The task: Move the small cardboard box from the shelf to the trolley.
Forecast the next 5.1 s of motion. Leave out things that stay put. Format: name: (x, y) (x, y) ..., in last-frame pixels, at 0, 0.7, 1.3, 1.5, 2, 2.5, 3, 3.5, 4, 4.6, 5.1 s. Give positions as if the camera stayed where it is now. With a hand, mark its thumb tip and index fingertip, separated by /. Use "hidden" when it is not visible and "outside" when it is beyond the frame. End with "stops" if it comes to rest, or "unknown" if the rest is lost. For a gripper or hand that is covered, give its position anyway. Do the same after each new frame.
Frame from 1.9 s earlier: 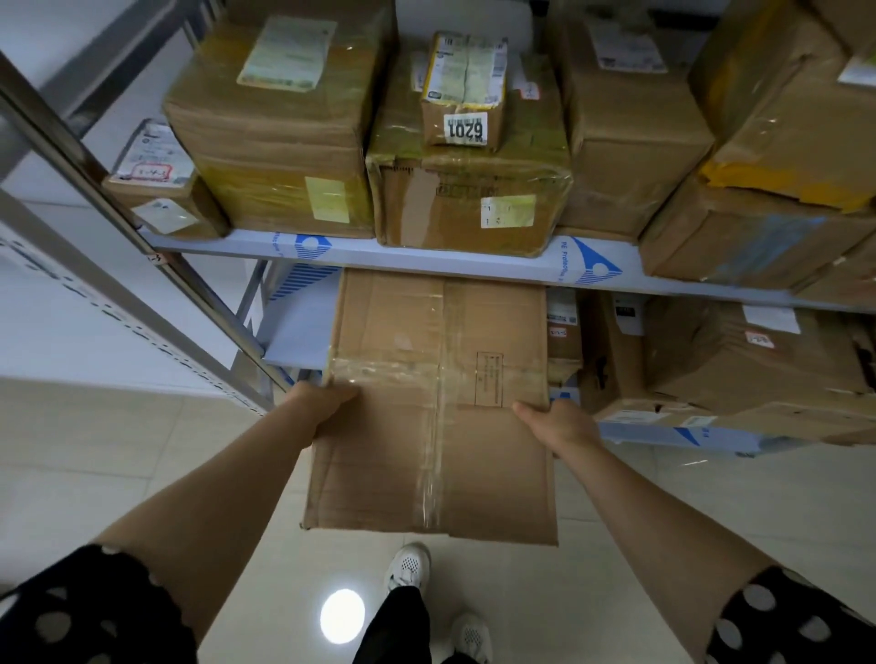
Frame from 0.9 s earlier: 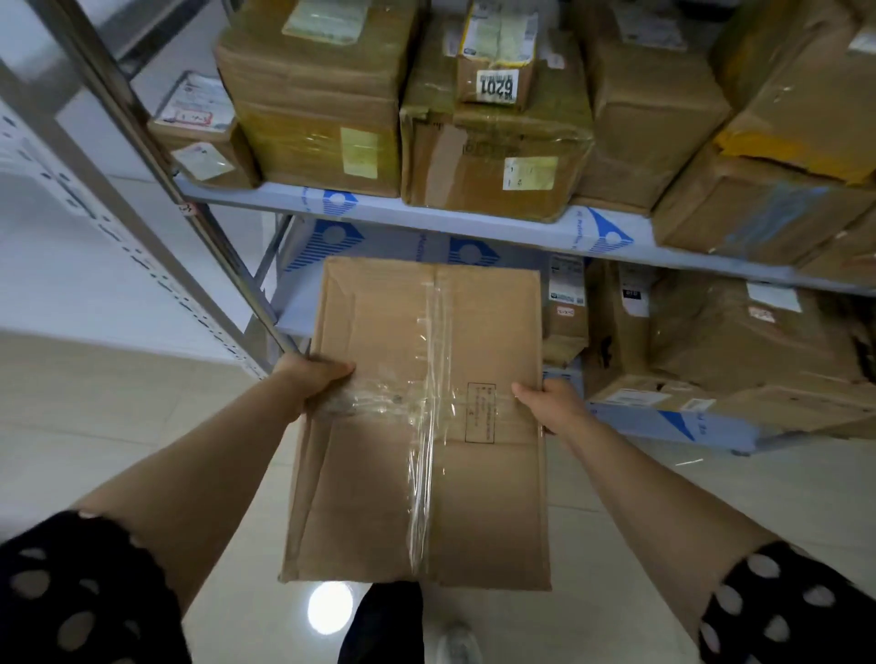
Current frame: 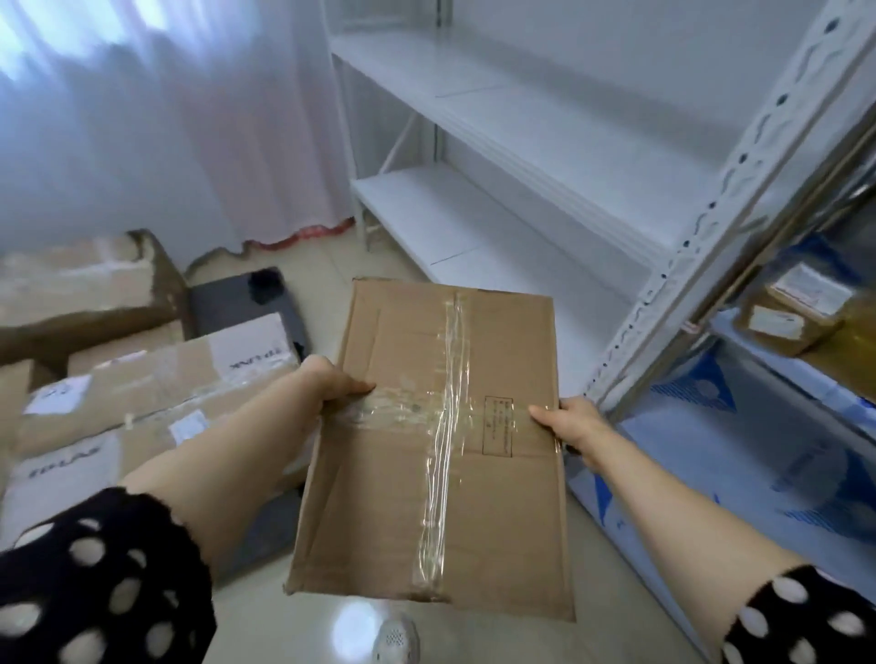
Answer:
large taped SF cardboard box: (441, 441) (389, 289) (333, 242) (311, 240) (283, 260) (262, 288) (252, 291) (242, 286) (217, 280) (213, 279) (214, 270)
left hand: (379, 388)/(343, 383) (332, 228)/(304, 239) (279, 185)/(264, 200) (258, 182)/(246, 197) (224, 212)/(219, 231) (216, 251)/(212, 270) (220, 261)/(188, 268) (252, 251)/(224, 248) (256, 243)/(219, 246) (257, 247)/(218, 244) (248, 240)/(219, 237)
right hand: (529, 410)/(535, 413) (430, 221)/(435, 230) (352, 167)/(359, 176) (330, 168)/(337, 174) (284, 188)/(288, 191) (255, 222)/(255, 224) (254, 228)/(255, 221) (280, 229)/(287, 226) (260, 227)/(270, 223) (259, 230)/(266, 234) (261, 222)/(267, 225)

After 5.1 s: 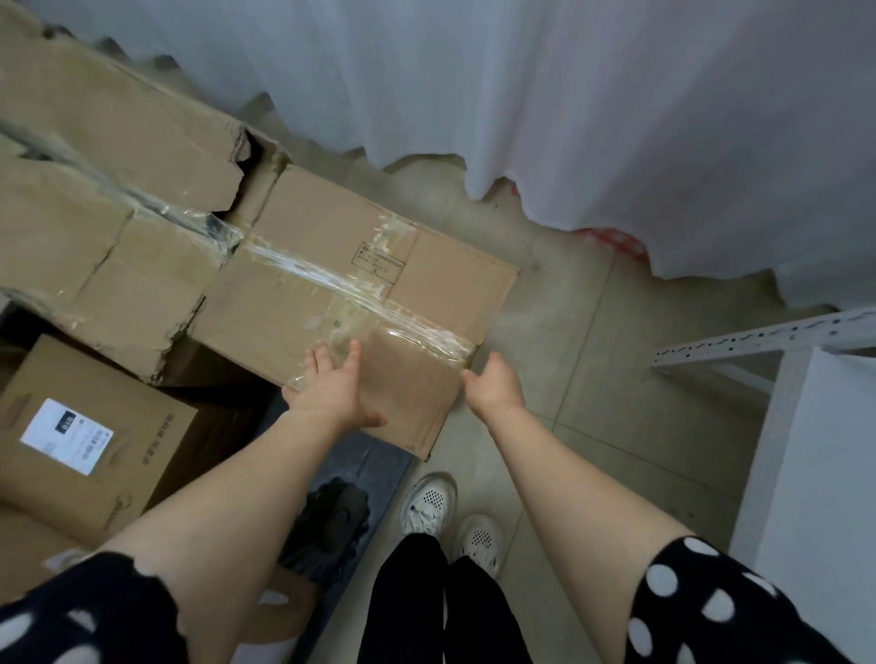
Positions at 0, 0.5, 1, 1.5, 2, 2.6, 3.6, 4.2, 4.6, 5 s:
large taped SF cardboard box: (353, 304) (364, 335) stops
left hand: (387, 417)/(353, 333) (413, 520)/(406, 383) outside outside unknown
right hand: (468, 368)/(485, 362) (538, 487)/(573, 446) outside unknown

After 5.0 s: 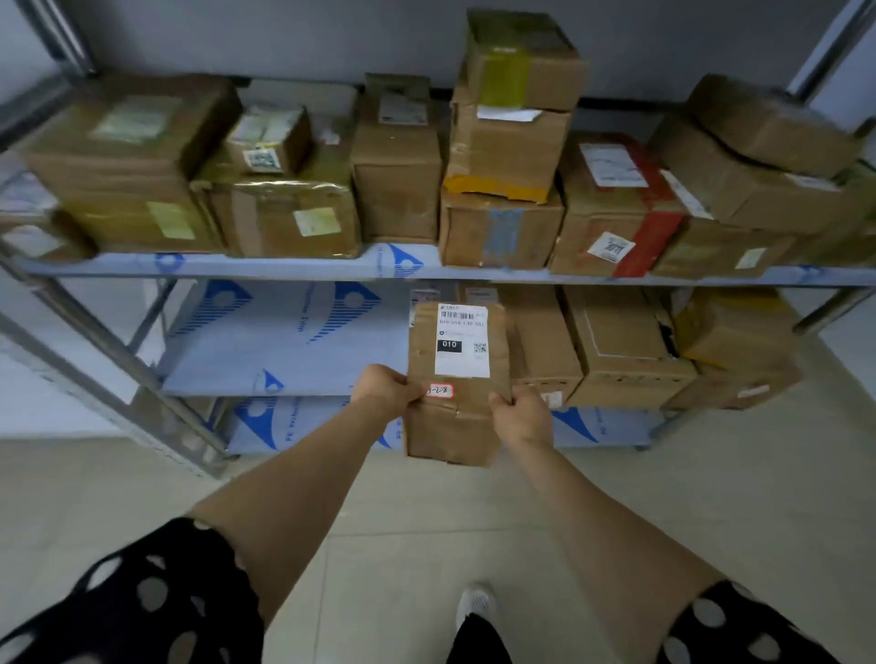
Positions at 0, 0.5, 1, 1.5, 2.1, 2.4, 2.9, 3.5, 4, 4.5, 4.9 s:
small cardboard box with white 010 label: (457, 379) (147, 436) outside outside hidden hidden hidden hidden hidden hidden hidden
left hand: (426, 387)/(416, 400) outside outside unknown
right hand: (496, 392)/(499, 399) (110, 486)/(133, 482) outside outside unknown

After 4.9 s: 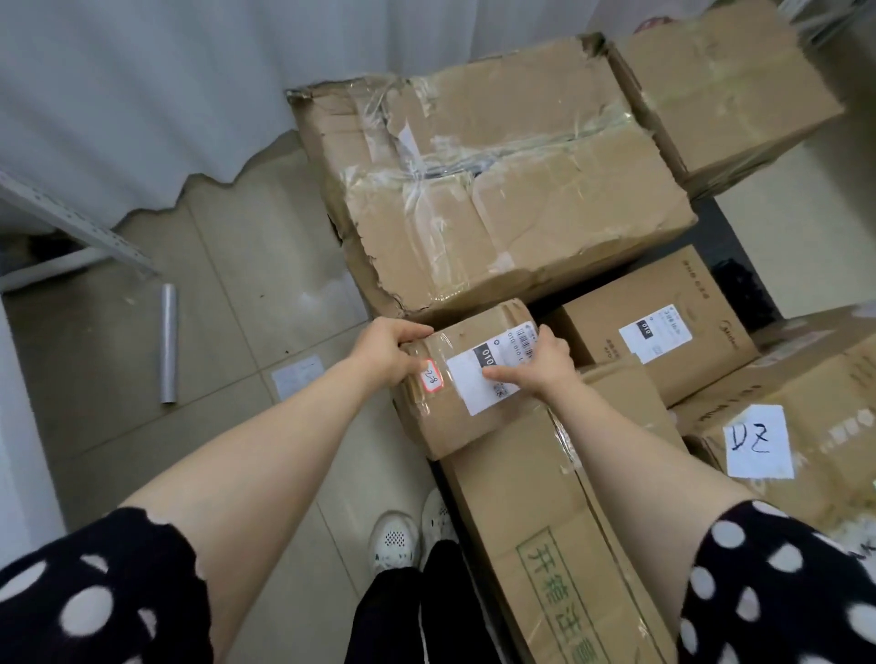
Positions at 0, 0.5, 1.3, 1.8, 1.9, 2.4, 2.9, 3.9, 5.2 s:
small cardboard box with white 010 label: (469, 375) (476, 362) (463, 365) (470, 364) (484, 360) (596, 456) hidden hidden hidden
left hand: (425, 370)/(427, 333) (435, 362)/(426, 346) (436, 379)/(430, 367) (440, 372)/(433, 367) (455, 363)/(447, 356) (741, 414)/(736, 350) outside unknown
right hand: (478, 367)/(536, 335) (510, 346)/(526, 338) (493, 361)/(504, 343) (504, 353)/(508, 343) (518, 349)/(522, 336) (873, 485)/outside outside unknown

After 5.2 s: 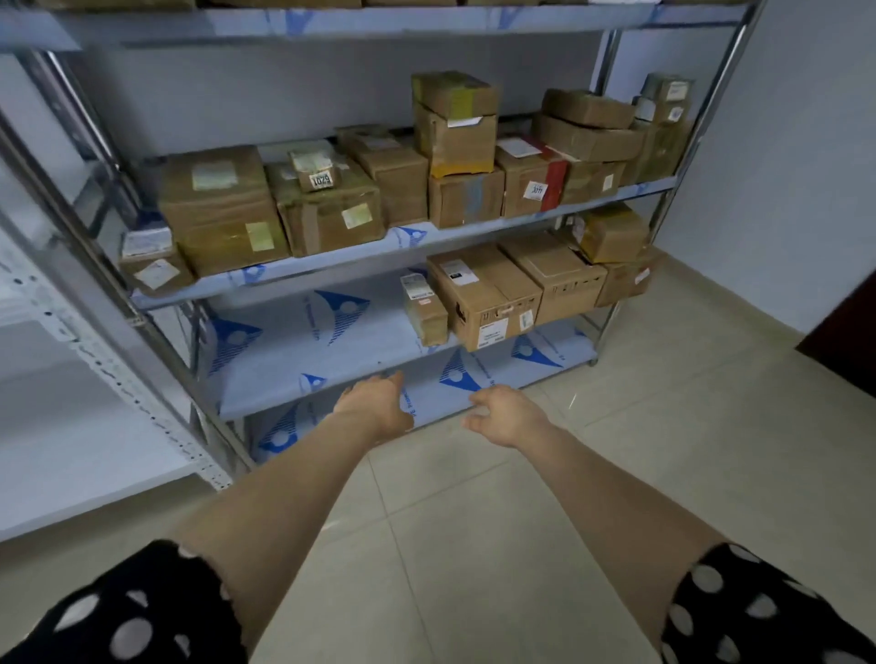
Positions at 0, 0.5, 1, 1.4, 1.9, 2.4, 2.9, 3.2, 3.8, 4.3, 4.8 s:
small narrow taped cardboard box: (424, 307) (424, 307) (425, 310) (413, 318) (338, 378) outside hidden hidden hidden hidden hidden
left hand: (405, 418)/(402, 377) (395, 322)/(388, 303) (396, 313)/(385, 304) (386, 322)/(372, 316) (311, 389)/(284, 342) outside unknown
right hand: (462, 418)/(472, 395) (439, 314)/(440, 308) (420, 311)/(440, 298) (414, 321)/(425, 309) (379, 362)/(355, 344) outside unknown

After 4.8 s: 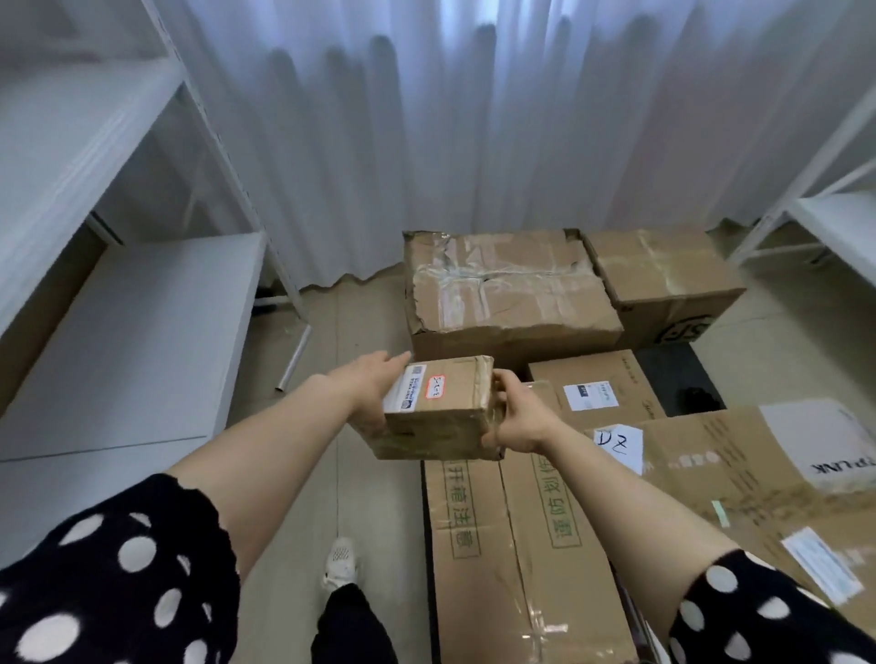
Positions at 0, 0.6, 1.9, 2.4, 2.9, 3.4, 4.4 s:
small narrow taped cardboard box: (435, 408) (463, 282) (456, 366) (457, 367) (455, 327) hidden hidden
left hand: (387, 429)/(407, 351) (399, 316)/(413, 291) (435, 367)/(428, 367) (434, 372)/(426, 373) (475, 306)/(487, 291) (603, 392)/(655, 379) unknown
right hand: (474, 445)/(480, 373) (474, 312)/(509, 287) (479, 369)/(481, 371) (486, 374)/(505, 369) (522, 338)/(542, 336) (647, 460)/(730, 490) unknown

